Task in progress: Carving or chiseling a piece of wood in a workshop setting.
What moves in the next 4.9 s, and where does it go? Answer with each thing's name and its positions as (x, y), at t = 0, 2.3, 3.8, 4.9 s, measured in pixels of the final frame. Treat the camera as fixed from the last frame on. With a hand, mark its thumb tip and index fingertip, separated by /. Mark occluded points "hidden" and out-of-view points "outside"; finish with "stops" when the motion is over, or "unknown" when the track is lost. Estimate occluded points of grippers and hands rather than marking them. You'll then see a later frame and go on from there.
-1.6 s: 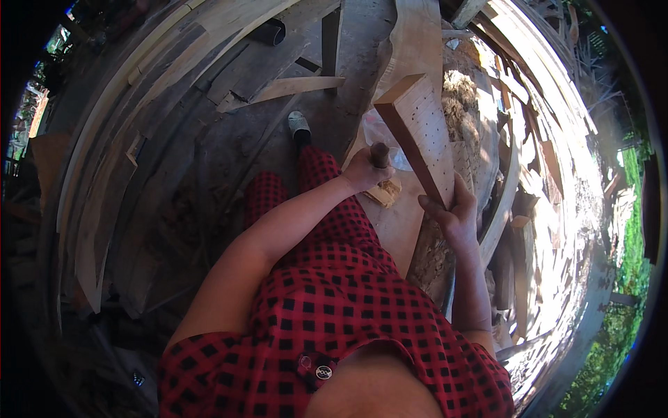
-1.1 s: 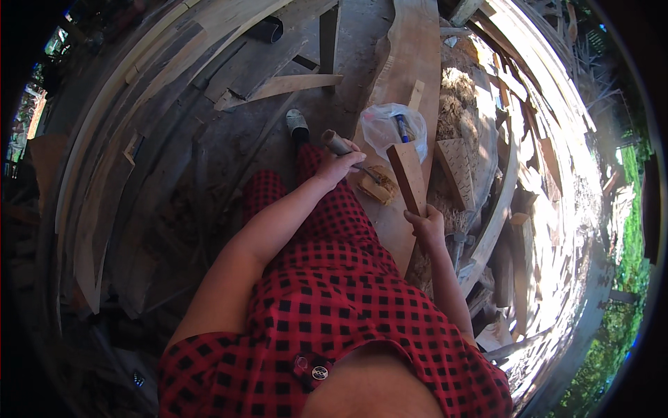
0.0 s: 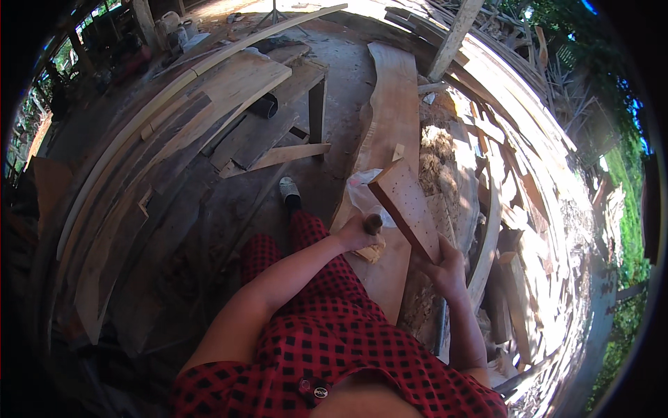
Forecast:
wooden-handled chisel: (373, 227) (354, 226) (374, 220) (369, 220)
wedge-shaped wooden block with small holes: (407, 207) (381, 253) (385, 196) (394, 218)
left hand: (378, 242)/(378, 230) (366, 236)/(364, 230) (377, 234)/(380, 225) (371, 227)/(374, 218)
right hand: (413, 261)/(424, 239) (378, 282)/(382, 282) (403, 251)/(416, 226) (399, 260)/(409, 245)

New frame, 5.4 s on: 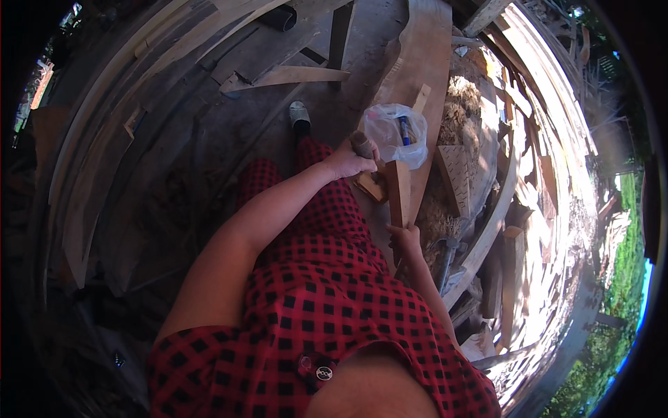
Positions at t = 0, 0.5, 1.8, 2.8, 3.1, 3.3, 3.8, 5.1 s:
wooden-handled chisel: (365, 152) (383, 156) (385, 165) (362, 155) (385, 161) (402, 166) (409, 171) (352, 152)
wedge-shaped wooden block with small holes: (399, 192) (430, 144) (408, 157) (400, 191) (404, 190) (451, 179) (457, 197) (400, 205)
left hand: (375, 168)/(375, 161) (387, 174)/(389, 166) (393, 179)/(394, 170) (379, 168)/(374, 161) (390, 178)/(390, 170) (398, 182)/(400, 171) (408, 186)/(411, 171) (371, 161)/(365, 155)
right hand: (388, 226)/(395, 228) (416, 203)/(423, 197) (429, 211)/(441, 184) (391, 225)/(395, 229) (395, 224)/(399, 229) (424, 222)/(428, 220) (423, 239)/(438, 224) (389, 239)/(394, 241)

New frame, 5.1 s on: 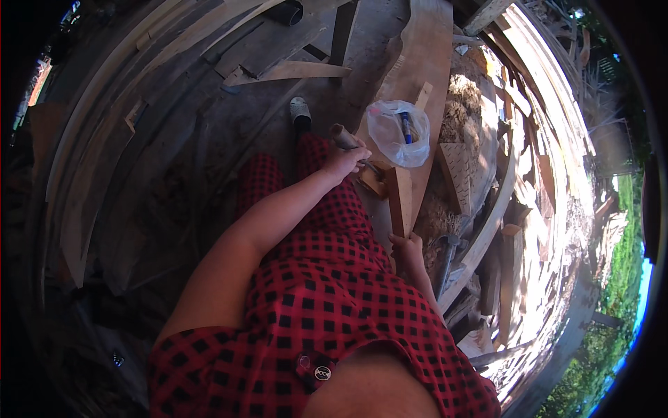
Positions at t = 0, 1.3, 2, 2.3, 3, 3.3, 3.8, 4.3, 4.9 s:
wooden-handled chisel: (353, 147) (394, 155) (394, 161) (383, 156) (357, 147) (342, 152) (359, 144) (372, 144) (379, 153)
wedge-shaped wooden block with small holes: (401, 200) (420, 143) (410, 146) (407, 150) (408, 169) (402, 193) (401, 195) (408, 181) (433, 135)
left hand: (372, 156)/(366, 150) (394, 172)/(393, 159) (398, 171)/(403, 154) (395, 171)/(399, 154) (372, 157)/(369, 147) (355, 151)/(351, 147) (371, 157)/(372, 149) (382, 163)/(382, 154) (389, 169)/(390, 159)
right hand: (390, 234)/(395, 236) (434, 204)/(446, 180) (432, 205)/(447, 178) (433, 203)/(447, 175) (407, 211)/(416, 206) (391, 223)/(393, 232) (387, 223)/(388, 229) (399, 218)/(403, 222) (426, 208)/(438, 190)

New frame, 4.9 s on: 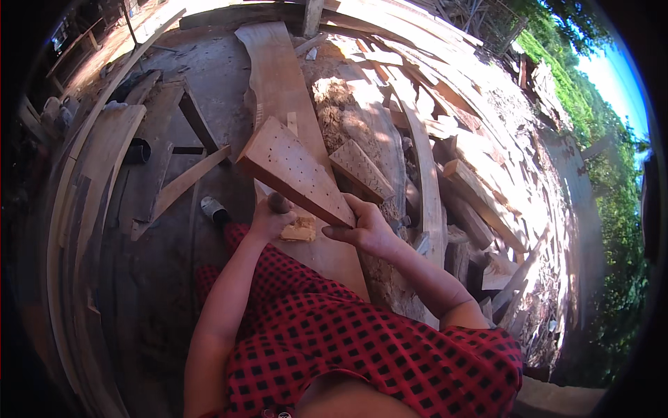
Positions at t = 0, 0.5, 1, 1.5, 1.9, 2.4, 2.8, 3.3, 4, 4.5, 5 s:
wooden-handled chisel: (280, 206) (279, 213) (279, 212) (279, 211) (276, 231) (230, 248) (209, 301) (210, 320) (189, 227) (202, 232) (201, 226)
wedge-shaped wooden block with small holes: (292, 171) (295, 197) (292, 213) (306, 205) (332, 216) (333, 210) (333, 208) (334, 207) (340, 219) (316, 231) (316, 231)
left hand: (296, 214)/(292, 204) (302, 217)/(297, 199) (292, 212)/(290, 202) (297, 216)/(292, 205) (291, 232)/(285, 224) (215, 240)/(225, 240) (194, 295)/(202, 292) (211, 317)/(209, 307) (192, 218)/(196, 216) (196, 216)/(205, 220) (192, 212)/(204, 215)
right hand: (326, 232)/(331, 208) (330, 239)/(336, 208) (333, 249)/(339, 222) (332, 252)/(340, 234) (337, 252)/(344, 248) (339, 250)/(351, 241) (336, 249)/(353, 237) (337, 247)/(354, 237) (342, 250)/(355, 235) (306, 262)/(289, 237) (323, 330)/(278, 321)

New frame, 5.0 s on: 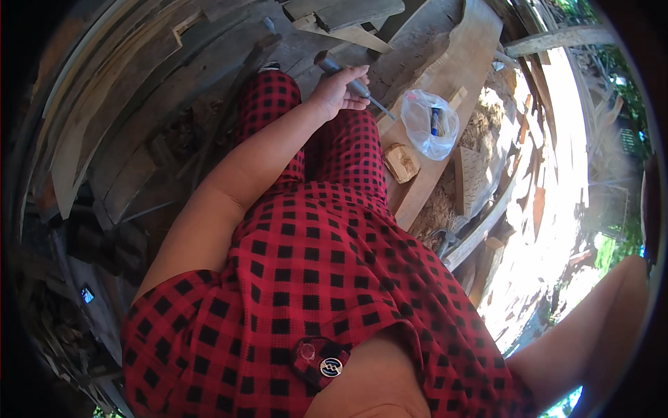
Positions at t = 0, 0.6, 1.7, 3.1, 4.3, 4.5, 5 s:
wooden-handled chisel: (353, 84) (353, 86) (352, 88) (403, 81) (384, 75) (385, 71) (395, 83)
left hand: (362, 68)/(364, 79) (362, 70)/(363, 81) (363, 75)/(362, 85) (419, 89)/(413, 87) (397, 77)/(392, 79) (398, 75)/(392, 78) (408, 86)/(402, 80)
right hand: (489, 294)/(497, 270) (499, 314)/(500, 311) (348, 384)/(277, 398) (360, 179)/(362, 180) (348, 152)/(388, 141) (351, 147)/(387, 139) (363, 179)/(380, 155)

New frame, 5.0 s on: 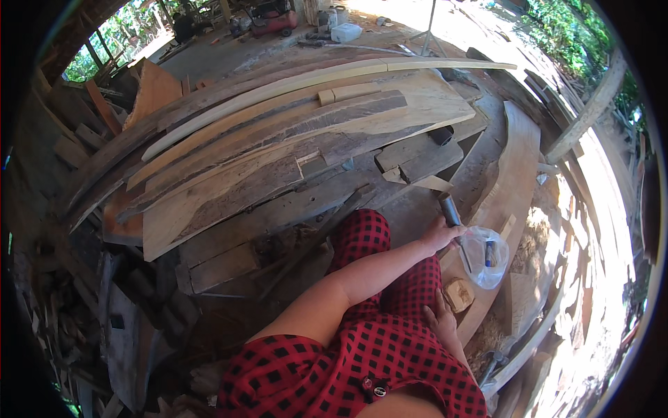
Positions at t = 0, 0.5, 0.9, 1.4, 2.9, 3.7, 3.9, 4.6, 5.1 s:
wooden-handled chisel: (455, 225) (467, 242) (457, 233) (463, 249) (463, 257) stops
wedge-shaped wooden block with small holes: (474, 317) (474, 317) (474, 317) (474, 317) (501, 247) (499, 241) (501, 211) (498, 210) (496, 218)
left hand: (465, 227)/(460, 222) (477, 247)/(474, 239) (464, 232)/(458, 224) (469, 250)/(466, 241) (469, 264)/(467, 250) (471, 266)/(469, 254) (469, 265)/(466, 254) (471, 265)/(470, 248) (471, 265)/(470, 249)
right hand: (424, 309)/(440, 288) (426, 309)/(442, 288) (423, 306)/(438, 286) (455, 336)/(474, 329) (493, 264)/(503, 223) (501, 261)/(497, 223) (500, 241)/(508, 196) (499, 240)/(507, 193) (499, 248)/(509, 202)

